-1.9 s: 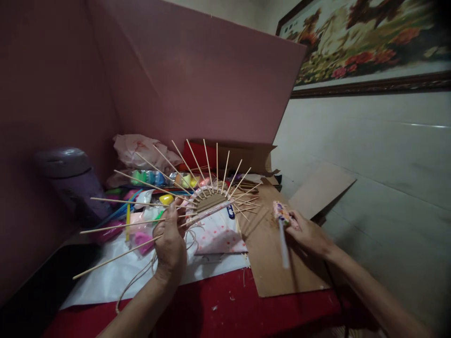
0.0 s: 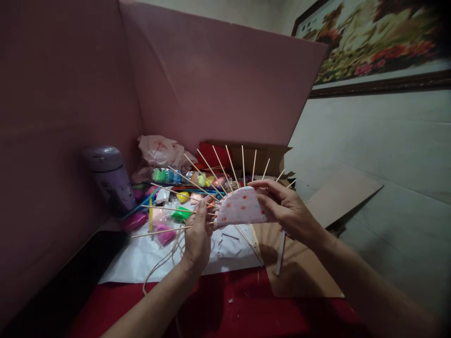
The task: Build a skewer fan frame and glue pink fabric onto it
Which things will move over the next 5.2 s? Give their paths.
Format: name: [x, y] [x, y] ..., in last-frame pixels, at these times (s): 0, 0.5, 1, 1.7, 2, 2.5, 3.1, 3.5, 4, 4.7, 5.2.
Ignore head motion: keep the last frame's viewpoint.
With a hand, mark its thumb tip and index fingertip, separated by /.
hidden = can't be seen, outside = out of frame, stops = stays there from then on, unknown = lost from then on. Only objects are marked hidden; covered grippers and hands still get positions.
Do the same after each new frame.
wooden skewer fan frame: [234, 195] [233, 195] [234, 196] [235, 197] [234, 197] [235, 197] [237, 193] [239, 189] [241, 187] [243, 185] [240, 192]
pink dotted fabric semicircle: [243, 207] [239, 207] [238, 207] [239, 207] [238, 207] [239, 207] [240, 202] [242, 198] [243, 197] [246, 196] [242, 201]
left hand: [204, 201]/[215, 196] [205, 202]/[215, 197] [209, 202]/[217, 198] [221, 208]/[216, 197] [221, 208]/[216, 196] [220, 207]/[215, 196] [215, 204]/[213, 195] [213, 201]/[210, 189] [215, 200]/[210, 187] [213, 198]/[213, 186] [226, 213]/[225, 203]
right hand: [259, 195]/[250, 189] [255, 195]/[244, 188] [253, 195]/[244, 189] [251, 197]/[242, 191] [250, 197]/[242, 191] [251, 195]/[242, 189] [278, 192]/[269, 194] [264, 206]/[257, 203] [262, 197]/[258, 204] [262, 202]/[261, 201] [260, 201]/[254, 195]

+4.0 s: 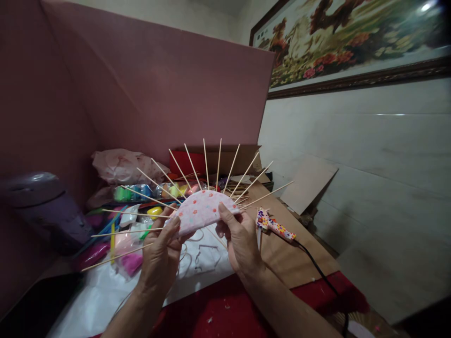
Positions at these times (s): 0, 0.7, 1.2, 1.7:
left hand: [178, 218]/[173, 204] [174, 217]/[173, 204] [189, 231]/[189, 219] [191, 231]/[193, 220]
right hand: [225, 206]/[224, 213] [225, 212]/[225, 210] [226, 209]/[220, 203] [221, 215]/[218, 209]

